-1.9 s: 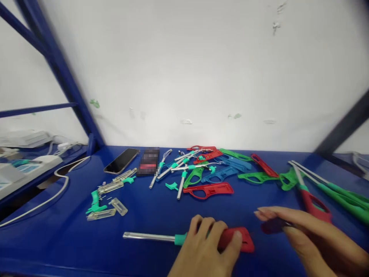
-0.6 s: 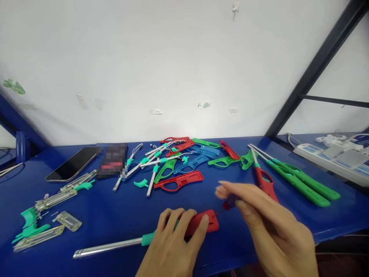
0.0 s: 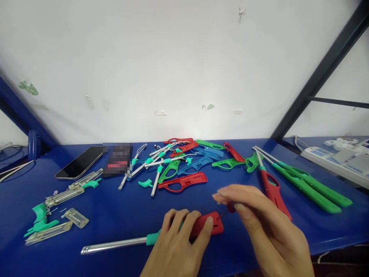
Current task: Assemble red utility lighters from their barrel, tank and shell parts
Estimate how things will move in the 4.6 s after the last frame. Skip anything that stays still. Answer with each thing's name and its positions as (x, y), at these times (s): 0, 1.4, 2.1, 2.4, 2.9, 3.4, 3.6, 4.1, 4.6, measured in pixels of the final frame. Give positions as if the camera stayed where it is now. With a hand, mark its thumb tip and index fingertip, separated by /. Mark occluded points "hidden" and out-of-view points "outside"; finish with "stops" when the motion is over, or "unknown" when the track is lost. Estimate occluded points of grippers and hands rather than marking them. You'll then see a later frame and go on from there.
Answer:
red utility lighter: (155, 239) (155, 239) (155, 239) (155, 238) (159, 236) (159, 232) (178, 222) (182, 223) (204, 189)
small screwdriver with purple handle: (230, 209) (232, 212) (257, 195) (224, 183) (214, 185) (216, 191) stops
left hand: (197, 233)/(211, 219) (192, 236)/(210, 219) (188, 235)/(212, 219) (192, 233)/(212, 221) (197, 235)/(213, 225) (182, 234)/(201, 220) (174, 232)/(191, 215) (181, 237)/(201, 229) (175, 231)/(195, 208)
right hand: (238, 205)/(223, 196) (240, 213)/(225, 202) (265, 199)/(272, 201) (231, 191)/(225, 192) (217, 206)/(209, 206) (207, 245)/(199, 219) (208, 240)/(203, 220) (199, 240)/(187, 216) (216, 223)/(211, 187)

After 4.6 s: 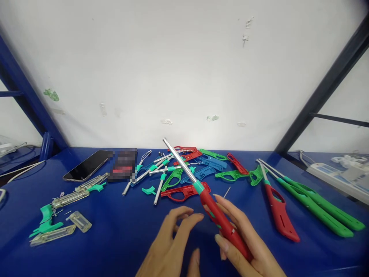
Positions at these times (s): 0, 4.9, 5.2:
red utility lighter: (208, 200) (291, 197) (291, 197)
red lighter shell half: (237, 164) (185, 222) (180, 237)
left hand: (178, 242)/(199, 219) (164, 225)/(176, 233) (143, 194)/(149, 192)
right hand: (220, 236)/(215, 198) (193, 230)/(180, 212) (196, 212)/(185, 207)

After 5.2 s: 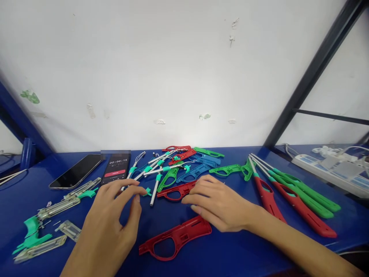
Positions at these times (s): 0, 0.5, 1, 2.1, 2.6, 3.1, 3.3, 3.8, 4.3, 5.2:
metal barrel with teal collar and wires: (166, 168) (166, 168) (165, 169) (150, 190) (154, 201) (153, 208) (156, 210) (154, 222) (149, 224) (149, 223)
left hand: (139, 196)/(145, 194) (143, 200)/(151, 198) (142, 199)/(152, 199) (145, 198)/(153, 189) (153, 205)/(155, 209) (142, 217)/(146, 204) (145, 220)/(150, 205) (162, 223)/(170, 208) (161, 218)/(163, 226) (158, 220)/(174, 205)
right hand: (193, 209)/(182, 205) (177, 170)/(175, 161) (172, 172)/(168, 163) (172, 177)/(163, 174) (177, 207)/(174, 198) (197, 224)/(188, 203) (188, 217)/(191, 215) (179, 220)/(188, 229) (183, 215)/(188, 222) (183, 215)/(187, 225)

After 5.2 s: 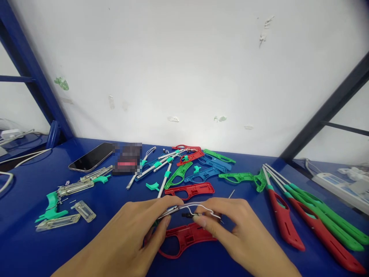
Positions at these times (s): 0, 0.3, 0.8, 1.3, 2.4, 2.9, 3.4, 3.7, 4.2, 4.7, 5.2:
metal barrel with teal collar and wires: (161, 216) (161, 219) (159, 227) (163, 233) (157, 228) stops
left hand: (167, 215)/(183, 204) (167, 219)/(181, 210) (173, 219)/(173, 236) (178, 229)/(179, 242) (172, 219)/(167, 239) (168, 219)/(163, 237) (168, 218)/(166, 235) (169, 218)/(166, 236) (168, 218)/(166, 235) (167, 217)/(166, 233) (169, 218)/(174, 226)
right hand: (194, 215)/(196, 225) (190, 218)/(195, 231) (188, 243)/(190, 196) (188, 231)/(188, 234) (209, 204)/(209, 217) (220, 191)/(217, 200) (221, 191)/(219, 200) (216, 195)/(215, 205) (208, 204)/(206, 212) (208, 205)/(204, 216) (205, 213)/(199, 223)

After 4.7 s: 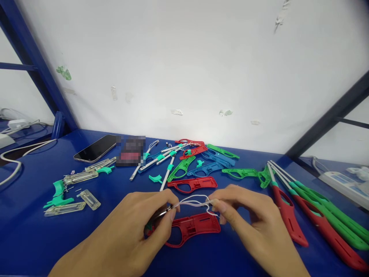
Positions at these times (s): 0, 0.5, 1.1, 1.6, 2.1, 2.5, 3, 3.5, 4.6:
metal barrel with teal collar and wires: (159, 216) (160, 216) (160, 218) (161, 227) (164, 235) (160, 227) (162, 227) (161, 228) (140, 207)
left hand: (170, 209)/(169, 224) (172, 210)/(177, 217) (178, 206)/(170, 228) (177, 218)/(171, 240) (174, 232)/(167, 252) (175, 218)/(167, 241) (176, 218)/(170, 239) (177, 218)/(171, 242) (185, 208)/(199, 211)
right hand: (212, 199)/(208, 209) (208, 206)/(202, 215) (199, 221)/(200, 203) (209, 201)/(205, 205) (207, 199)/(205, 205) (204, 210)/(202, 200) (213, 203)/(213, 209) (208, 202)/(208, 203) (195, 209)/(191, 215)

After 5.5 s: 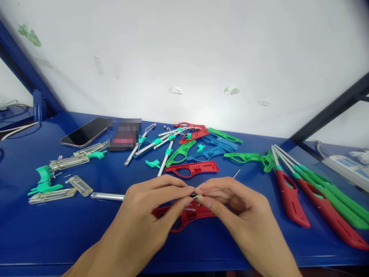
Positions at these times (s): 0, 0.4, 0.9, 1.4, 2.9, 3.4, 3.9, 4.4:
metal barrel with teal collar and wires: (123, 198) (122, 198) (121, 200) (121, 201) (116, 219) (111, 224) (108, 226) (105, 228)
left hand: (186, 193)/(200, 196) (186, 194)/(200, 197) (188, 194)/(200, 201) (186, 195)/(195, 198) (185, 194)/(196, 204) (188, 193)/(195, 198) (189, 191)/(194, 197) (188, 190)/(189, 196)
right hand: (199, 197)/(196, 192) (201, 197)/(199, 195) (200, 198)/(198, 199) (201, 197)/(200, 196) (197, 196)/(192, 193) (200, 197)/(195, 202) (205, 201)/(194, 205) (209, 197)/(199, 201)

